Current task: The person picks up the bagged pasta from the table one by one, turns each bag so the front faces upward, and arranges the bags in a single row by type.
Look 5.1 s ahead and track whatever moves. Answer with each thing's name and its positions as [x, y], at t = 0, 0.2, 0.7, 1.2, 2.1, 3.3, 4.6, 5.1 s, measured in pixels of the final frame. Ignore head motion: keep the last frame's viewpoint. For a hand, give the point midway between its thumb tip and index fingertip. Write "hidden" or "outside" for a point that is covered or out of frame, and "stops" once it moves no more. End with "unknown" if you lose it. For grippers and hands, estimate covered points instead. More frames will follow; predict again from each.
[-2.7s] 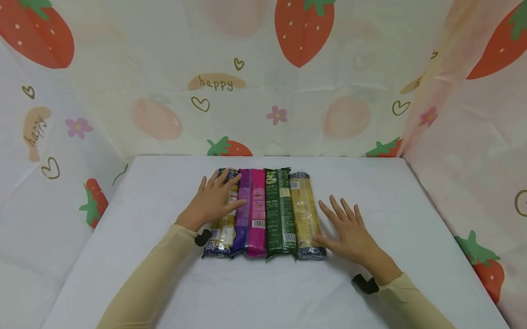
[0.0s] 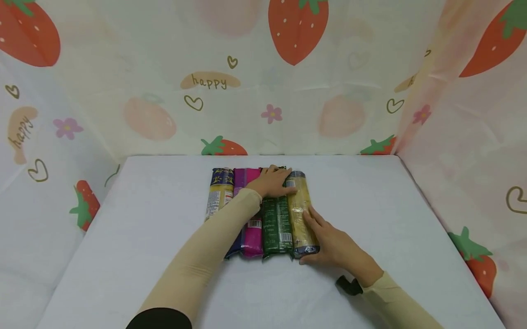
clear spaghetti bag with navy label: [301, 214] [301, 214] [302, 213] [302, 213] [292, 208] [283, 206] [283, 200] [286, 197]
left hand: [290, 178] [290, 177] [286, 175] [282, 175] [272, 178] [260, 172] [257, 166] [263, 162]
right hand: [295, 231] [296, 230] [296, 231] [299, 231] [297, 225] [298, 223] [295, 216] [297, 218]

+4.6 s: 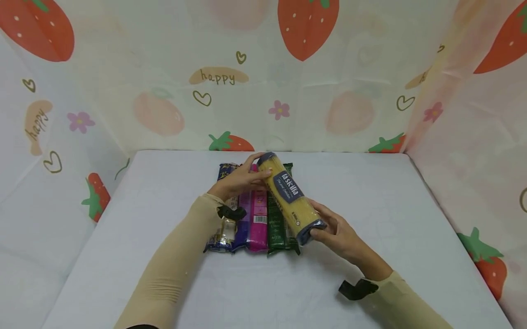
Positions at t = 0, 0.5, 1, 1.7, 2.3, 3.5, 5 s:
clear spaghetti bag with navy label: [289, 196] [293, 193] [308, 189] [318, 185] stops
left hand: [264, 162] [270, 158] [289, 163] [301, 164] [303, 166] [299, 175] unknown
right hand: [301, 213] [303, 215] [312, 210] [321, 203] [322, 199] [320, 204] [276, 228]

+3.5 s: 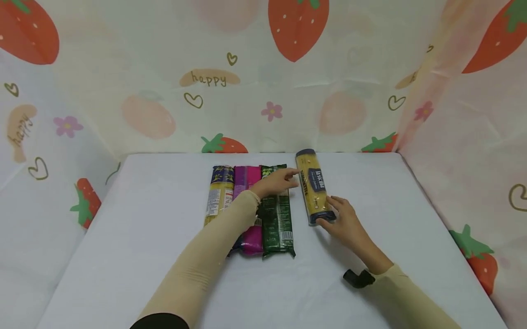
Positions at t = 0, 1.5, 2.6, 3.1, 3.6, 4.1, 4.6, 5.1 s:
green pasta bag with red label: [277, 210] [277, 210] [280, 218] [286, 218] [285, 212] [280, 207] [279, 202] [280, 199]
right hand: [315, 205] [271, 230] [280, 237] [289, 235] [290, 230] [289, 225] [290, 218] [291, 211]

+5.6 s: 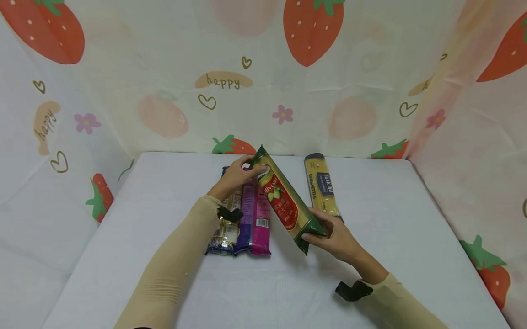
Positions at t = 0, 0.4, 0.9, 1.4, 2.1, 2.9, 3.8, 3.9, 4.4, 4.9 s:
left hand: [259, 162] [257, 163] [258, 162] [256, 167] [263, 168] [274, 167] [278, 169] [278, 170] [277, 172] [260, 172]
right hand: [297, 218] [296, 213] [295, 213] [290, 216] [288, 221] [289, 214] [290, 209] stops

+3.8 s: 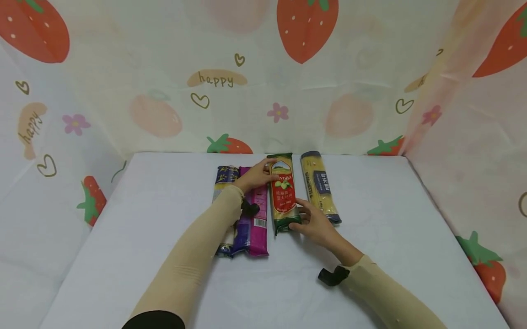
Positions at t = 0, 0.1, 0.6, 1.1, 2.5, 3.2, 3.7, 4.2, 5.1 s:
purple and pink pasta bag: [253, 211] [253, 211] [253, 211] [253, 211] [253, 211] [253, 211] [251, 213] [258, 209] [263, 202]
left hand: [274, 168] [274, 169] [273, 171] [256, 171] [249, 175] [250, 177] [250, 178] [250, 174] [245, 161]
right hand: [287, 208] [286, 208] [286, 210] [286, 206] [242, 232] [242, 231] [247, 230] [257, 227] [267, 222]

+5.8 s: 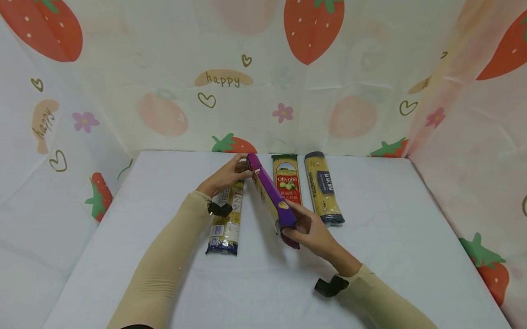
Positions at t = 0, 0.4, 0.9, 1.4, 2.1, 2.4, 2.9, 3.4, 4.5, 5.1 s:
purple and pink pasta bag: [272, 198] [272, 198] [272, 200] [271, 199] [265, 196] [264, 195] [261, 194] [257, 192] [254, 195] [253, 195]
right hand: [278, 211] [282, 207] [282, 207] [279, 212] [276, 209] [275, 211] [266, 211] [262, 206] [257, 208] [256, 216]

